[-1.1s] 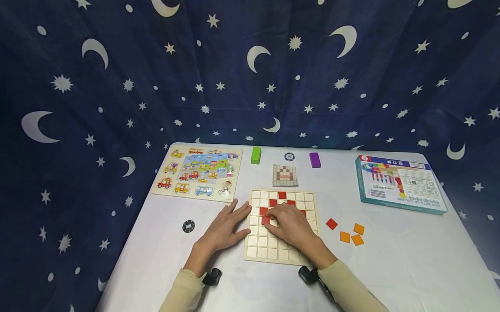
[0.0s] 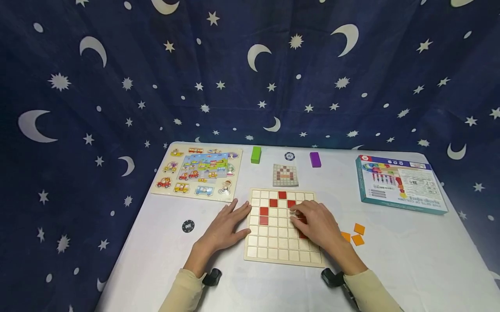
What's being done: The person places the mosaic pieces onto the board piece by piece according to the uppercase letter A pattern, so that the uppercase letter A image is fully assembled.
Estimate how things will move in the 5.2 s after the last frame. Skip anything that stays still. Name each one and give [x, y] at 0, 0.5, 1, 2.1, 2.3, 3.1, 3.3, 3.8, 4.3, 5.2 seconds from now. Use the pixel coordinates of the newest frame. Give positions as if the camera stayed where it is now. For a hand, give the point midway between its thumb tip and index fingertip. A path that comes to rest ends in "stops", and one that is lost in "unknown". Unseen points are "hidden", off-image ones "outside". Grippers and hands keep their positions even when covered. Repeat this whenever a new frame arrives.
red square mosaic tile: [332, 223] [333, 223] [333, 223] [276, 225] [267, 228] [263, 230] stops
right hand: [294, 217] [332, 222] [334, 225] [276, 226] [267, 228] [262, 232] [262, 232] [264, 232] [296, 223] [359, 228]

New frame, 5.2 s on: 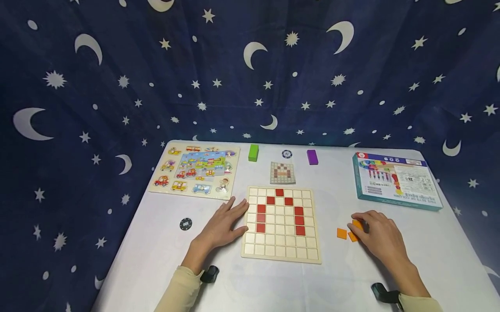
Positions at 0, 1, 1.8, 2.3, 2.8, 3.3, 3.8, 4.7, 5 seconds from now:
orange square mosaic tile: [357, 224] [350, 221] [287, 215] [270, 218] stops
right hand: [355, 225] [354, 226] [291, 217] [274, 220] [275, 220] [302, 214] [343, 226] [343, 236] [341, 235]

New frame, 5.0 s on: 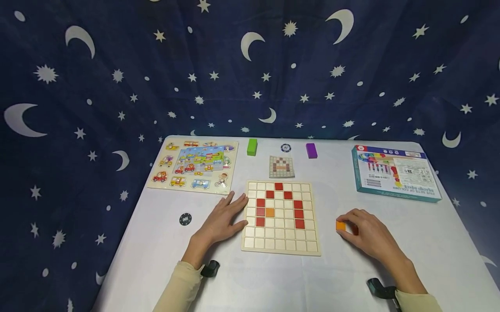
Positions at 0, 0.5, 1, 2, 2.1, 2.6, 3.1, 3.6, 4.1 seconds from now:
orange square mosaic tile: [341, 225] [315, 216] [282, 213] stops
right hand: [341, 229] [316, 219] [282, 216] [279, 215] [279, 216] [294, 214] [326, 218] [344, 227] [360, 236]

